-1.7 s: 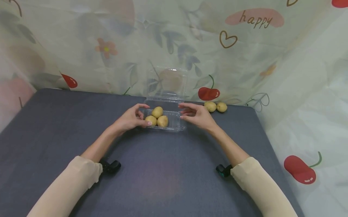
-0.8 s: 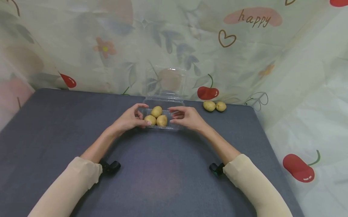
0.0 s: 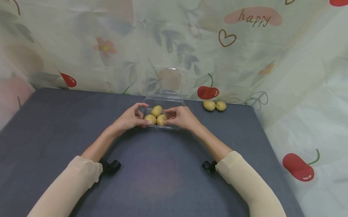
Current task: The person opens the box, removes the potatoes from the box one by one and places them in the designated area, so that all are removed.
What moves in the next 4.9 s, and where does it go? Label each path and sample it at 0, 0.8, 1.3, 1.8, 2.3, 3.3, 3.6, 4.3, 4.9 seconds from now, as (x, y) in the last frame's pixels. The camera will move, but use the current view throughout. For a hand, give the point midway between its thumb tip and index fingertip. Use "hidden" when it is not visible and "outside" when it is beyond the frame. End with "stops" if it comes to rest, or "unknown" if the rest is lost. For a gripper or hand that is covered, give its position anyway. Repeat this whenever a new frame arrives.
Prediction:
small yellow potato: (162, 120) (161, 120) (162, 117) (162, 114) (167, 112) (184, 108) (188, 109) (200, 112) (207, 114)
right hand: (164, 117) (160, 119) (160, 116) (160, 114) (165, 111) (182, 107) (186, 109) (197, 112) (205, 113)

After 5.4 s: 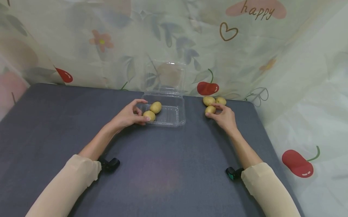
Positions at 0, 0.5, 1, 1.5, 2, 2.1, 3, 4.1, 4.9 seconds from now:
right hand: (208, 109) (209, 109) (209, 108) (211, 104) (209, 102) (207, 102) (191, 100) (170, 100) (160, 102)

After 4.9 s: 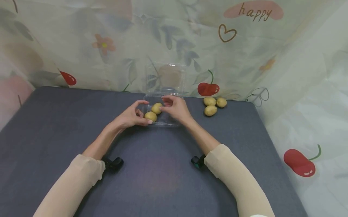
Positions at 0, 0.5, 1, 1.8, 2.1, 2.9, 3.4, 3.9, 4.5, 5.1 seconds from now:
small yellow potato: (157, 108) (157, 108) (157, 108) (158, 107) (157, 106) (159, 103) (165, 103) (172, 103) (181, 104) (194, 103)
right hand: (161, 103) (158, 106) (157, 107) (158, 106) (158, 105) (159, 103) (165, 102) (171, 102) (180, 103) (193, 103)

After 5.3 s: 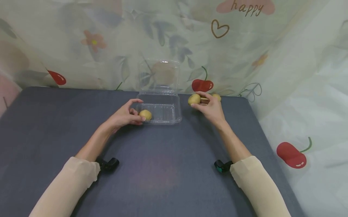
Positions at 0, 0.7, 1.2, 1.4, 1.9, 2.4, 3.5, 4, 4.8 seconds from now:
small yellow potato: (194, 100) (208, 98) (217, 99) (218, 100) (220, 103) (218, 106) stops
right hand: (193, 99) (207, 97) (215, 97) (217, 98) (218, 101) (217, 104) (219, 100) (212, 99) (195, 99)

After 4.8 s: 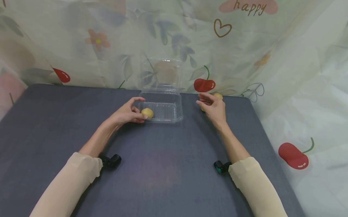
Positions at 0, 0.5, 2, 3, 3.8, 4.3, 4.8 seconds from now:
small yellow potato: (147, 113) (147, 113) (147, 113) (147, 113) (148, 111) (152, 106) (158, 103)
right hand: (197, 98) (186, 100) (157, 107) (148, 111) (147, 111) (150, 107) (157, 102)

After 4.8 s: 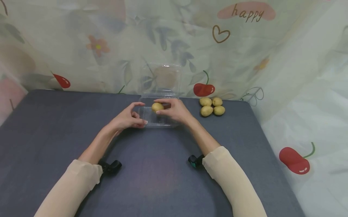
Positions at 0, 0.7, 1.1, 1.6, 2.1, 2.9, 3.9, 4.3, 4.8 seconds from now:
small yellow potato: (158, 108) (168, 104) (175, 104) (182, 104) (193, 105) (205, 111) (216, 116) stops
right hand: (156, 107) (167, 104) (174, 103) (180, 103) (191, 105) (204, 110) (213, 115) stops

